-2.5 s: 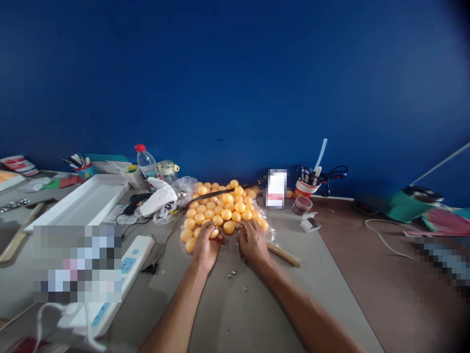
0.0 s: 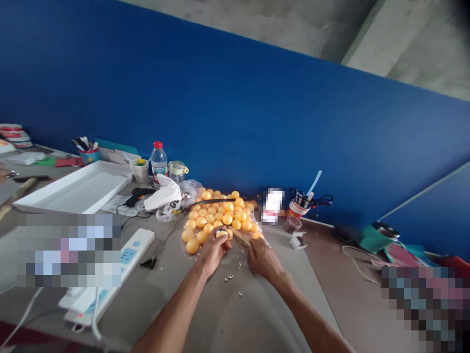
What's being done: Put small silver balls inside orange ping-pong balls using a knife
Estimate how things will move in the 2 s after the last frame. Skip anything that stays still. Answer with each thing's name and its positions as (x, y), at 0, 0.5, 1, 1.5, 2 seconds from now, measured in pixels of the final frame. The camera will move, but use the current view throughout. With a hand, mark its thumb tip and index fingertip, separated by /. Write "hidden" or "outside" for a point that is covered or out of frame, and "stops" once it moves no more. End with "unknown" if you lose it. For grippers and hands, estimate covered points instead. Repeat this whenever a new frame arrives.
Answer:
right hand: (253, 248)/(250, 247) (252, 251)/(253, 257) (245, 248)/(241, 248) (250, 251)/(245, 252) (249, 250)/(246, 252)

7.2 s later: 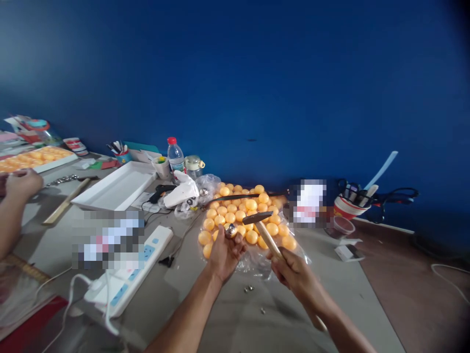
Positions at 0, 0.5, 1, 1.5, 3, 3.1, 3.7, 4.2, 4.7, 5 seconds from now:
hammer with wooden handle: (278, 256) (269, 256) (270, 254) (274, 254) (278, 259) (266, 261) (269, 260) (271, 256) stops
left hand: (223, 223)/(233, 234) (224, 221)/(233, 236) (227, 221)/(234, 236) (228, 222)/(235, 234) (221, 225)/(236, 237) (221, 226)/(235, 239) (224, 225)/(234, 240) (232, 225)/(235, 235) stops
right hand: (270, 254)/(268, 262) (264, 259)/(270, 272) (265, 257)/(269, 267) (266, 257)/(266, 265) (266, 260)/(269, 270) stops

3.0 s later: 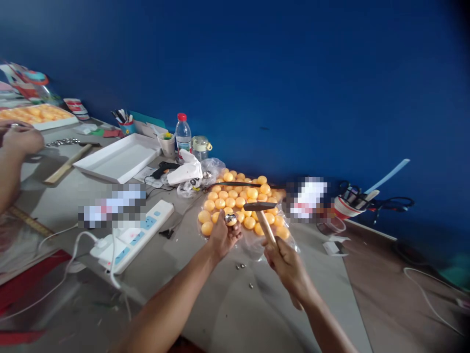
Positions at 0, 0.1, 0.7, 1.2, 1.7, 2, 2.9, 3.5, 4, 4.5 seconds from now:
hammer with wooden handle: (272, 243) (261, 245) (264, 243) (267, 240) (266, 239) (269, 240) (262, 241) (261, 239) (256, 239) (261, 239)
left hand: (222, 208)/(235, 220) (222, 209)/(234, 222) (225, 208)/(233, 223) (233, 209)/(235, 218) (232, 210)/(235, 217) (230, 207)/(237, 219) (230, 208)/(235, 220) (233, 212)/(235, 217) stops

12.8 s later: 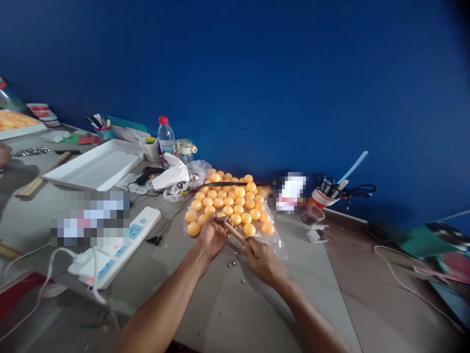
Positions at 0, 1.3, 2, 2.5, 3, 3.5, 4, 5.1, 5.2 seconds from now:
hammer with wooden handle: (244, 242) (251, 238) (251, 237) (256, 236) (257, 238) (260, 247) stops
right hand: (245, 245)/(248, 253) (248, 240)/(254, 250) (247, 242)/(252, 251) (250, 237)/(256, 248) (254, 242)/(252, 241) (256, 239)/(260, 249) (258, 235)/(261, 242) (247, 240)/(245, 245) (247, 240)/(245, 246)

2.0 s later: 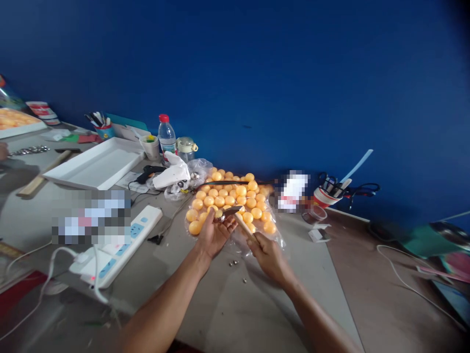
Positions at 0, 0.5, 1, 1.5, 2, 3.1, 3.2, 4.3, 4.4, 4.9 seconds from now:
orange ping-pong ball with silver ball insert: (219, 215) (220, 217) (221, 215) (222, 214) (224, 215) (225, 216) (226, 215) stops
hammer with wooden handle: (252, 236) (257, 235) (258, 237) (261, 246) stops
left hand: (215, 207)/(223, 210) (218, 209)/(222, 210) (217, 209)/(222, 210) (221, 209)/(225, 209) (220, 203)/(226, 213) (220, 205)/(226, 213) (221, 206)/(226, 213) (228, 211)/(226, 208) (230, 212)/(226, 207) (235, 217)/(226, 210)
right hand: (248, 241)/(253, 250) (251, 236)/(257, 247) (255, 241)/(253, 240) (257, 238)/(261, 247) (259, 234)/(262, 241) (248, 239)/(246, 244) (247, 239)/(246, 245) (253, 233)/(249, 233) (253, 234)/(249, 229) (240, 258)/(235, 262)

